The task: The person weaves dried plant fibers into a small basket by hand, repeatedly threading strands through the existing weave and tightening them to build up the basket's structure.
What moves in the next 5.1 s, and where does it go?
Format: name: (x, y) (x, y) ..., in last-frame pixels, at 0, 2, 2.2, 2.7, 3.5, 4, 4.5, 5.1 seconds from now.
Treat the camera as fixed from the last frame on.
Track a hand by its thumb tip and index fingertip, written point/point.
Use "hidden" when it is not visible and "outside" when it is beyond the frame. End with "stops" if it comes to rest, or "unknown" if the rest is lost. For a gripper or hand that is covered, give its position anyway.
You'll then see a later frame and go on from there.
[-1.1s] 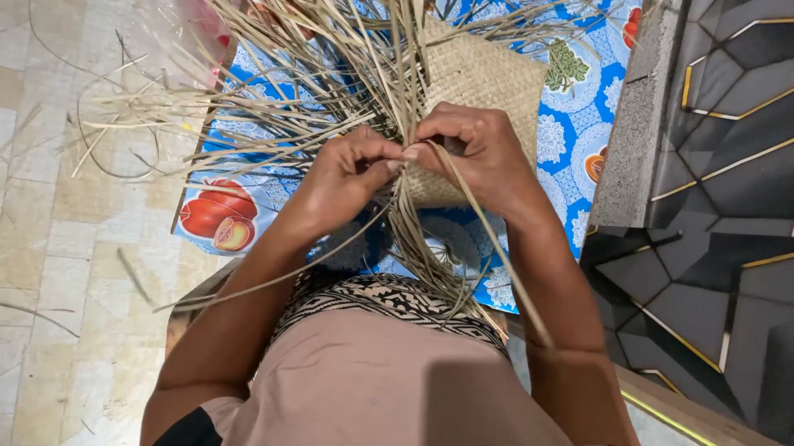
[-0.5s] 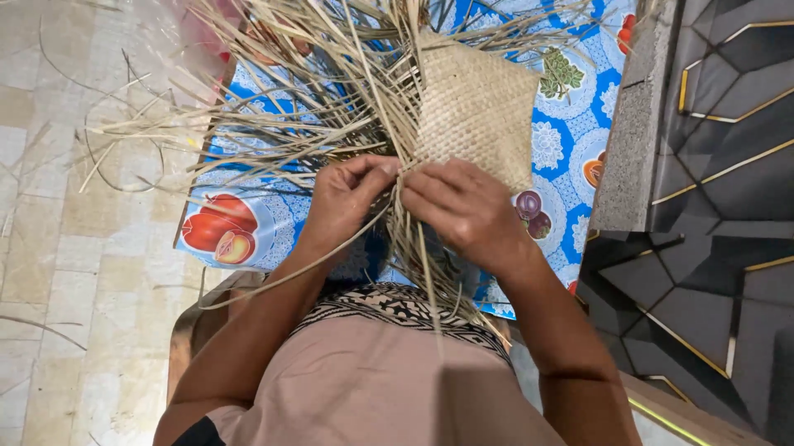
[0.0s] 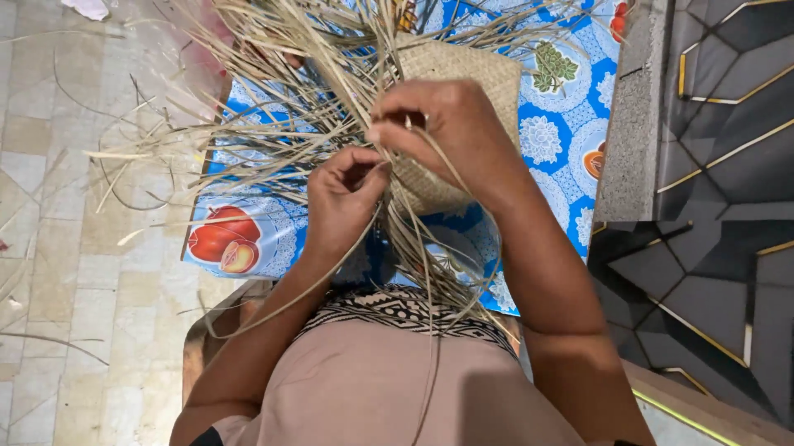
left hand: (388, 164)/(391, 164) (392, 165)/(387, 171) (392, 165)/(389, 166) (399, 162)/(396, 164) (392, 165)/(395, 164) (397, 160)/(400, 158) (397, 169)/(396, 180) (401, 166)/(387, 164)
right hand: (372, 129)/(373, 131) (396, 32)/(399, 45) (388, 133)/(387, 135) (393, 125)/(371, 126) (389, 135)/(398, 143) (417, 121)/(431, 105) (442, 283)/(419, 255) (401, 165)/(395, 151)

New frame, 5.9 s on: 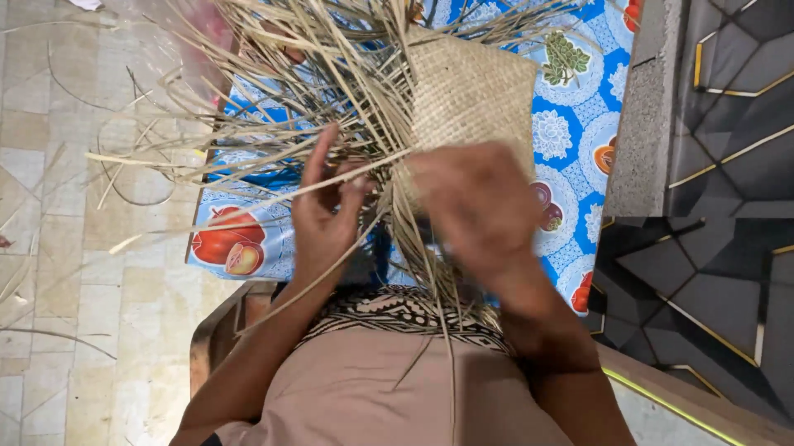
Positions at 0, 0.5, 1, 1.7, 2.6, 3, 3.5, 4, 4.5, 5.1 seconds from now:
partly woven straw basket: (462, 111) (460, 118) (447, 114) (452, 115) (451, 119) (453, 120) (448, 124) (453, 120) (453, 126) (447, 125)
left hand: (353, 180)/(354, 152) (388, 155)/(387, 161) (393, 174)/(404, 169) (397, 178)/(404, 174) (397, 167)/(393, 163) (392, 166)/(392, 179) (393, 167)/(386, 170) (388, 169)/(385, 189) (403, 174)/(398, 193) (390, 163)/(381, 175)
right hand: (427, 181)/(414, 179) (450, 212)/(478, 172) (405, 162)/(394, 161) (385, 153)/(393, 152) (385, 142)/(386, 143) (396, 179)/(395, 179) (381, 149)/(378, 145) (398, 185)/(395, 184) (410, 164)/(397, 166) (393, 122)/(391, 131)

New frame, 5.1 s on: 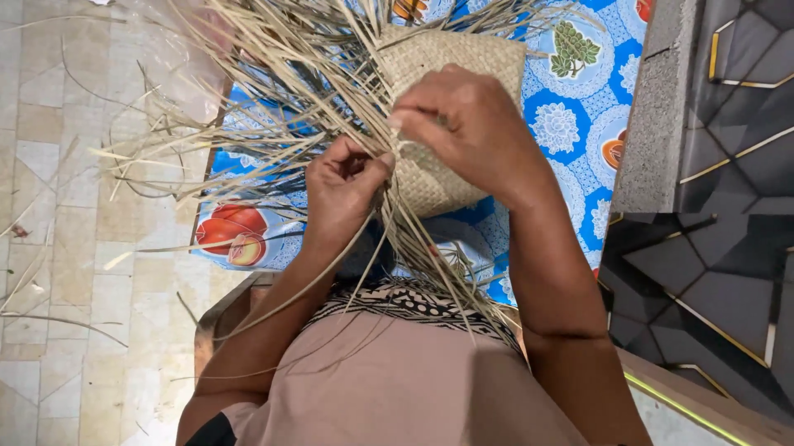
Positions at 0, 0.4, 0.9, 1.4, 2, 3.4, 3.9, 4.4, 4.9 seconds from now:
left hand: (390, 156)/(380, 167) (390, 155)/(387, 166) (369, 130)/(377, 156) (403, 158)/(409, 166) (396, 149)/(381, 154) (369, 160)/(362, 151) (384, 171)/(388, 185) (381, 170)/(384, 161) (382, 162)/(390, 161)
right hand: (391, 113)/(390, 122) (385, 136)/(386, 137) (407, 184)/(391, 173) (435, 261)/(449, 265) (397, 149)/(387, 138) (466, 207)/(486, 145) (390, 170)/(384, 162) (371, 147)/(371, 143) (384, 185)/(392, 188)

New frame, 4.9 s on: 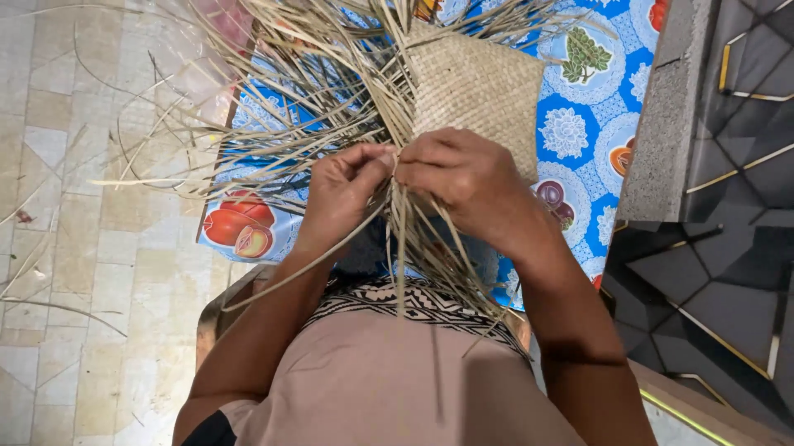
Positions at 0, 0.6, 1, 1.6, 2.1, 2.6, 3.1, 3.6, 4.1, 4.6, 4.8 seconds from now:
partly woven straw basket: (464, 109) (464, 114) (466, 115) (462, 116) (466, 117) (461, 118) (458, 112) (452, 121) (455, 116) (457, 117) (463, 121)
left hand: (395, 158)/(403, 158) (397, 154)/(394, 154) (400, 159)/(406, 166) (399, 154)/(397, 148) (408, 167)/(414, 167) (402, 159)/(393, 162) (403, 159)/(399, 168) (400, 144)/(400, 164) (411, 155)/(399, 145) (406, 140)/(374, 99) (407, 141)/(380, 105)
right hand: (397, 180)/(405, 184) (393, 138)/(390, 137) (401, 164)/(394, 159) (401, 160)/(404, 155) (387, 151)/(374, 150) (393, 133)/(397, 132) (415, 223)/(389, 177) (608, 178)/(632, 156) (424, 143)/(408, 137) (391, 131)/(389, 130) (286, 285)/(274, 289)

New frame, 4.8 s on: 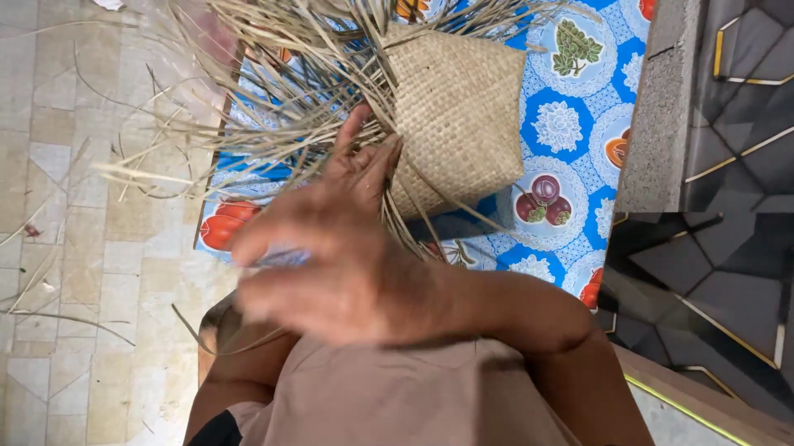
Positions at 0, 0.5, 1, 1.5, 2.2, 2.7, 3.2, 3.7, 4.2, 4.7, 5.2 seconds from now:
left hand: (397, 141)/(370, 106) (369, 183)/(358, 166) (379, 145)/(384, 152) (385, 165)/(386, 176) (382, 173)/(388, 160) (386, 166)/(393, 166) (380, 155)/(380, 150) (381, 163)/(387, 165) (384, 157)/(375, 159) (376, 154)/(381, 168) (391, 157)/(385, 173)
right hand: (269, 283)/(259, 288) (459, 144)/(460, 100) (450, 212)/(444, 141) (444, 205)/(417, 138) (381, 153)/(378, 146) (389, 188)/(381, 186) (371, 133)/(369, 126) (382, 170)/(371, 160) (372, 146)/(363, 119) (393, 198)/(379, 194) (313, 44)/(226, 3)

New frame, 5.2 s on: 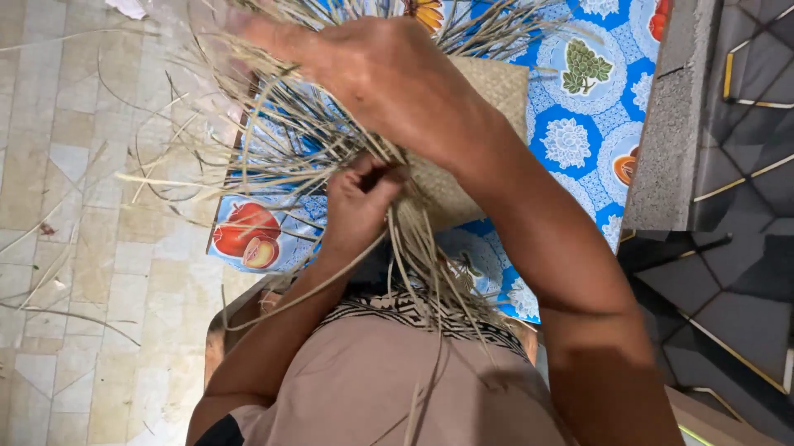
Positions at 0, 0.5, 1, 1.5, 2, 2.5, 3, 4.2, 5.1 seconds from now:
left hand: (402, 170)/(396, 185) (397, 163)/(392, 171) (410, 169)/(411, 179) (399, 157)/(387, 152) (395, 156)/(381, 133) (361, 184)/(360, 175) (377, 172)/(385, 179) (379, 174)/(386, 174) (375, 167)/(379, 158)
right hand: (333, 63)/(254, 24) (388, 137)/(388, 139) (453, 312)/(431, 316) (393, 160)/(385, 150) (236, 356)/(212, 346) (449, 193)/(442, 146) (396, 201)/(380, 159) (386, 187)/(379, 189) (371, 147)/(371, 152)

